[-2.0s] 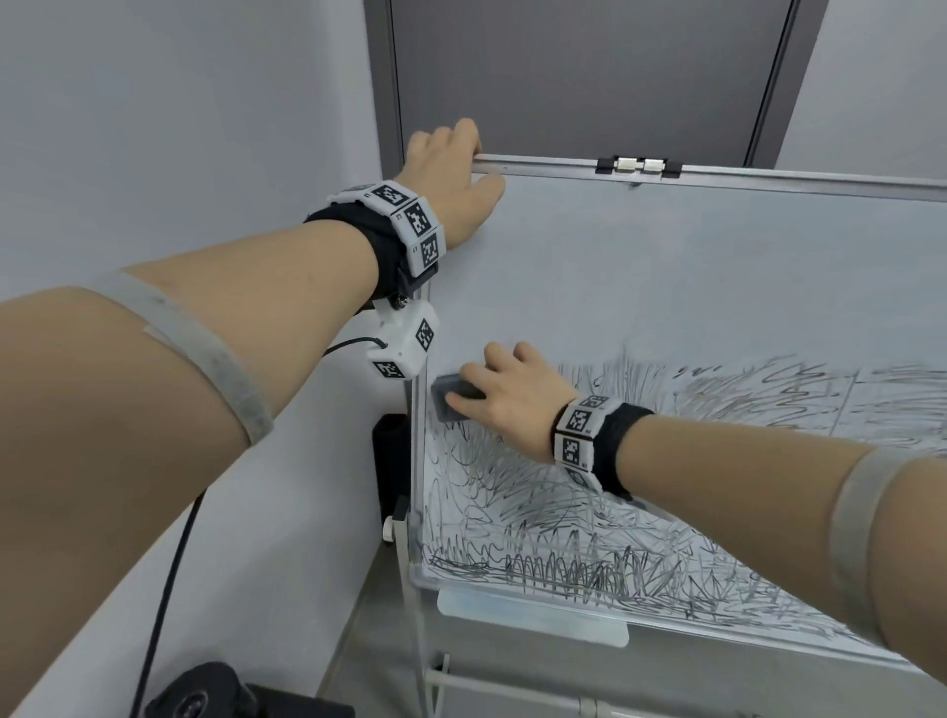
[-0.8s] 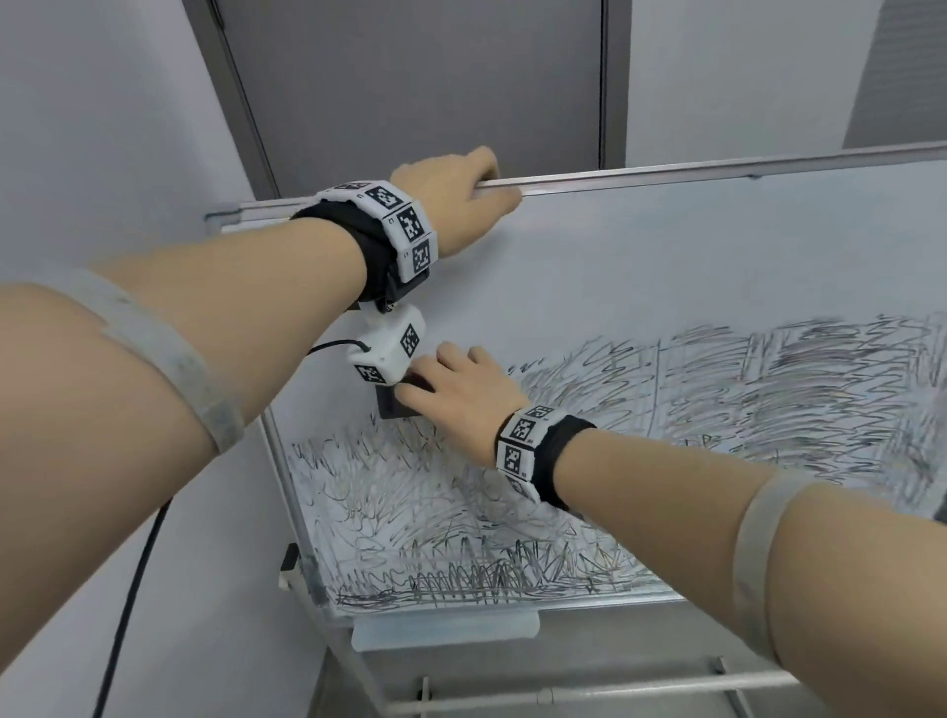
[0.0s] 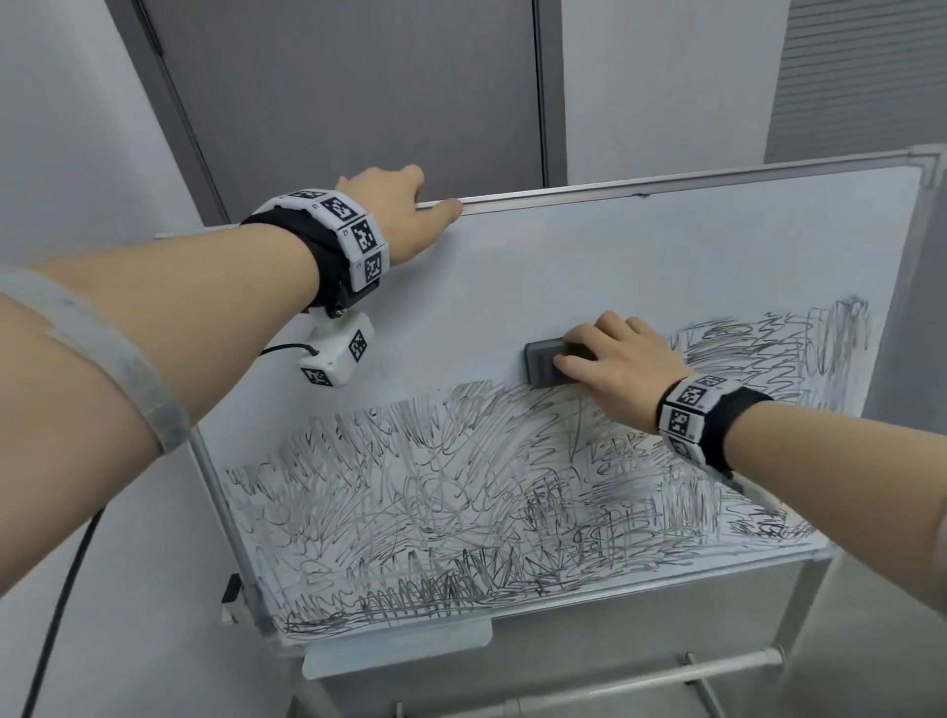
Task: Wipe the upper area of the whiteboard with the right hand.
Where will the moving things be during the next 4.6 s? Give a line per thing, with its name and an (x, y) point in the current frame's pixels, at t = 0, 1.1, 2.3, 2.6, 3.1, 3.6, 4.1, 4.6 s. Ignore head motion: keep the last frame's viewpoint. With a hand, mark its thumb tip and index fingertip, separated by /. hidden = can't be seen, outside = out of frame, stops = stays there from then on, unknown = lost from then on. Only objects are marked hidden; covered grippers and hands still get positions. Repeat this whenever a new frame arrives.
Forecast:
dark grey whiteboard eraser: (559, 361) (675, 337) (678, 341) (817, 332) (791, 332) (865, 327) (873, 337) (883, 349)
left hand: (453, 199)/(403, 212) (648, 174)/(602, 187) (770, 185)/(694, 183) (783, 195)/(713, 177) (794, 198)/(721, 181) (817, 207)/(730, 184) (804, 204)/(726, 185) (803, 204)/(730, 186)
right hand: (593, 379)/(569, 361) (682, 367)/(680, 330) (677, 369)/(685, 336) (808, 351)/(826, 325) (781, 355)/(794, 324) (853, 327)/(878, 312) (856, 341)/(895, 318) (870, 360)/(896, 331)

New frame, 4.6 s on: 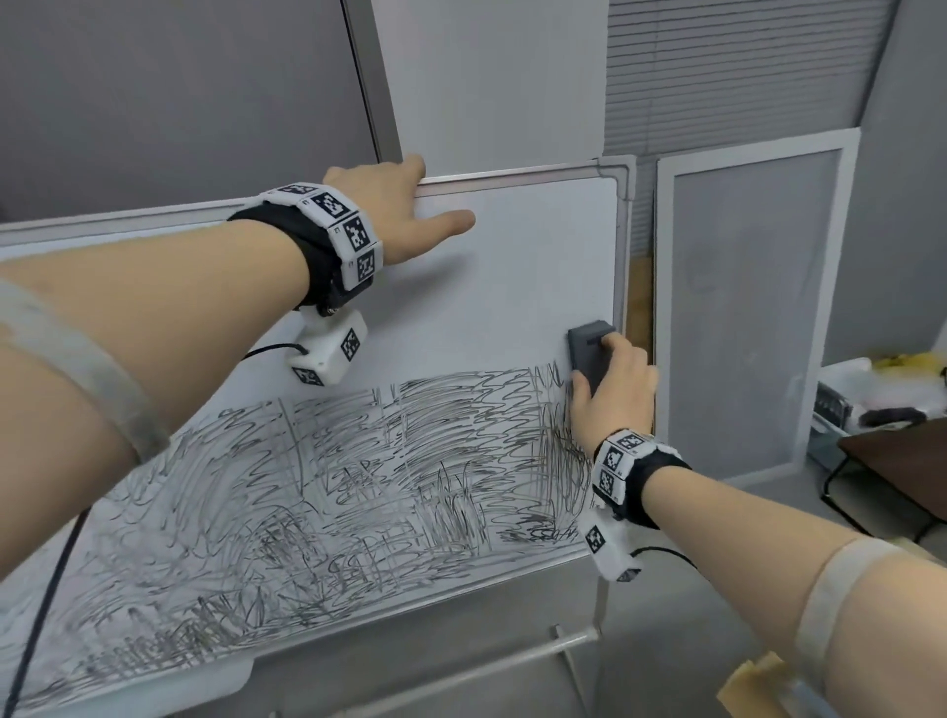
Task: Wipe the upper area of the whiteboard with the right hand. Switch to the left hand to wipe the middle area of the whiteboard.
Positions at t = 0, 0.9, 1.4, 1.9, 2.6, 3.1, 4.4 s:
dark grey whiteboard eraser: (592, 358) (514, 417) (503, 392) (460, 390) (428, 370) (395, 359) (335, 382)
left hand: (465, 218)/(410, 195) (461, 218)/(406, 198) (464, 218)/(409, 196) (458, 225)/(413, 192) (453, 224)/(413, 187) (451, 228)/(416, 190) (319, 417)/(309, 367)
right hand: (580, 370)/(604, 340) (528, 434)/(511, 400) (512, 417)/(504, 382) (469, 415)/(457, 381) (435, 395)/(426, 364) (404, 380)/(378, 354) (328, 411)/(345, 365)

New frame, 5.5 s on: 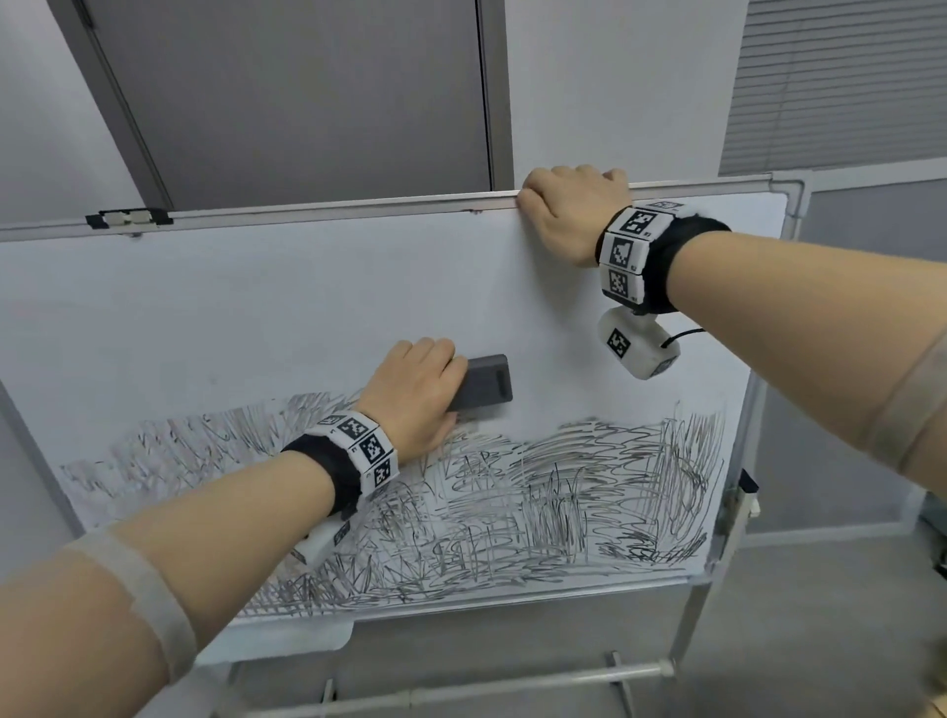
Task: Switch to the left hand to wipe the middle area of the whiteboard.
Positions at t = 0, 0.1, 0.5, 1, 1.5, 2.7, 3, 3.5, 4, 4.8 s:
dark grey whiteboard eraser: (475, 383) (480, 411) (466, 394) (444, 370) (405, 378) (313, 457) (290, 405) (288, 407) (264, 426) (200, 436)
left hand: (446, 418)/(448, 379) (443, 431)/(455, 401) (429, 415)/(442, 389) (406, 384)/(417, 368) (364, 404)/(376, 382) (274, 480)/(292, 455) (253, 432)/(265, 406) (247, 433)/(262, 406) (221, 446)/(236, 421) (154, 449)/(174, 428)
right hand: (528, 188)/(531, 197) (531, 184)/(532, 196) (473, 182)/(496, 206) (467, 188)/(486, 208) (404, 185)/(438, 208) (326, 192)/(364, 215) (254, 195)/(302, 216) (268, 201)/(295, 212) (267, 201)/(298, 216) (246, 202)/(291, 223)

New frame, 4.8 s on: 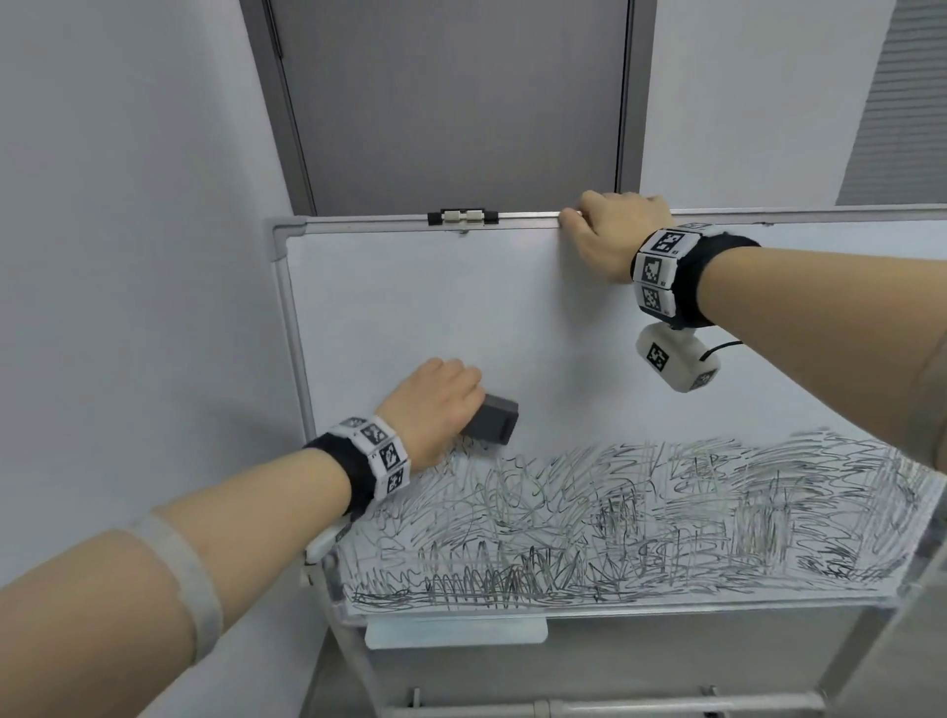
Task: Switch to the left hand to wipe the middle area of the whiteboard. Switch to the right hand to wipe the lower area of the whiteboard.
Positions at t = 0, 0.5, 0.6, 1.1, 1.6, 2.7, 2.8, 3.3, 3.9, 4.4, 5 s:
dark grey whiteboard eraser: (485, 416) (487, 430) (488, 454) (466, 451) (428, 453) (377, 448) (331, 461) (359, 460) (374, 461) (336, 454) (348, 459)
left hand: (443, 426)/(465, 407) (447, 430)/(468, 414) (454, 451)/(470, 443) (427, 445)/(444, 434) (410, 438)/(414, 439) (351, 418)/(364, 424) (308, 429)/(318, 438) (306, 453)/(336, 443) (363, 491)/(350, 459) (281, 519)/(283, 455) (331, 517)/(335, 470)
right hand: (570, 208)/(592, 229) (569, 207)/(593, 228) (572, 208)/(596, 227) (571, 207)/(593, 226) (567, 209)/(587, 227) (561, 210)/(576, 227) (566, 208)/(581, 225) (564, 209)/(586, 229) (388, 450)/(377, 423) (369, 472)/(344, 452) (382, 473)/(343, 454)

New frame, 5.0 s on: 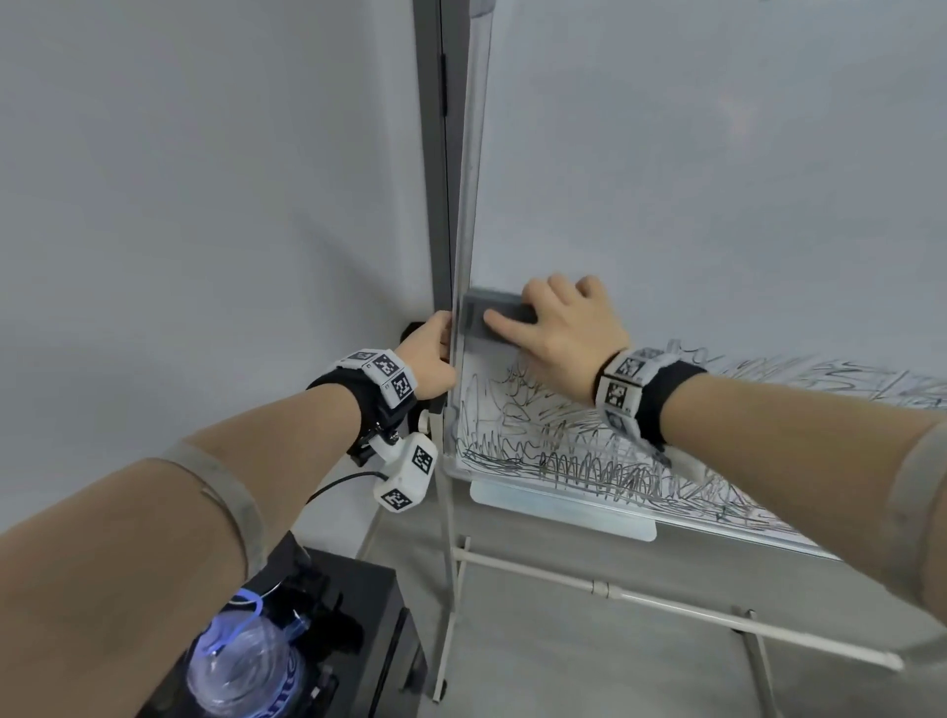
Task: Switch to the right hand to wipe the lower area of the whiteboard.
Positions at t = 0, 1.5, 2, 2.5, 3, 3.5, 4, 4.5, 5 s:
dark grey whiteboard eraser: (499, 317) (502, 402) (486, 426) (488, 424) (486, 475) (484, 407) (480, 440) (481, 468) (478, 471)
left hand: (464, 376)/(465, 329) (467, 399)/(460, 347) (465, 403)/(464, 349) (466, 406)/(464, 367) (452, 405)/(451, 373) (446, 397)/(457, 369) (456, 397)/(460, 369) (469, 398)/(459, 369) (468, 395)/(455, 368)
right hand: (534, 340)/(495, 310) (543, 426)/(501, 396) (524, 446)/(483, 423) (526, 438)/(486, 420) (516, 498)/(482, 475) (516, 418)/(477, 407) (507, 456)/(473, 439) (506, 487)/(476, 468) (510, 500)/(478, 473)

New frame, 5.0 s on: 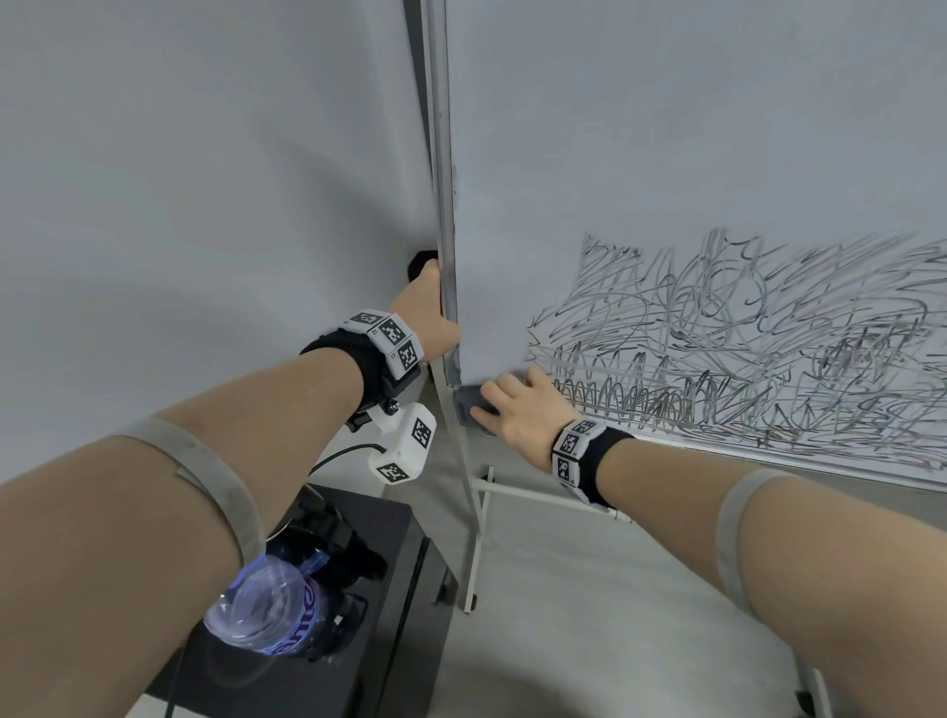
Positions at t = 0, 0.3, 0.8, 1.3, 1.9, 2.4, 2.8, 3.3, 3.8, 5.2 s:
dark grey whiteboard eraser: (484, 406) (488, 354) (513, 411) (575, 396) (562, 318) (560, 241) (584, 361) (647, 358) (706, 289) (840, 233)
left hand: (464, 321)/(449, 291) (462, 318)/(452, 286) (456, 325)/(449, 288) (455, 321)/(449, 285) (469, 253)/(459, 210) (474, 286)/(457, 257) (472, 280)/(443, 252) (476, 279)/(442, 251) (482, 284)/(439, 265) outside
right hand: (520, 435)/(484, 407) (531, 374)/(490, 353) (553, 444)/(518, 416) (621, 412)/(575, 396) (614, 341)/(562, 311) (615, 270)/(561, 233) (634, 381)/(585, 363) (698, 381)/(645, 353) (753, 321)/(705, 274) (807, 277)/(858, 272)

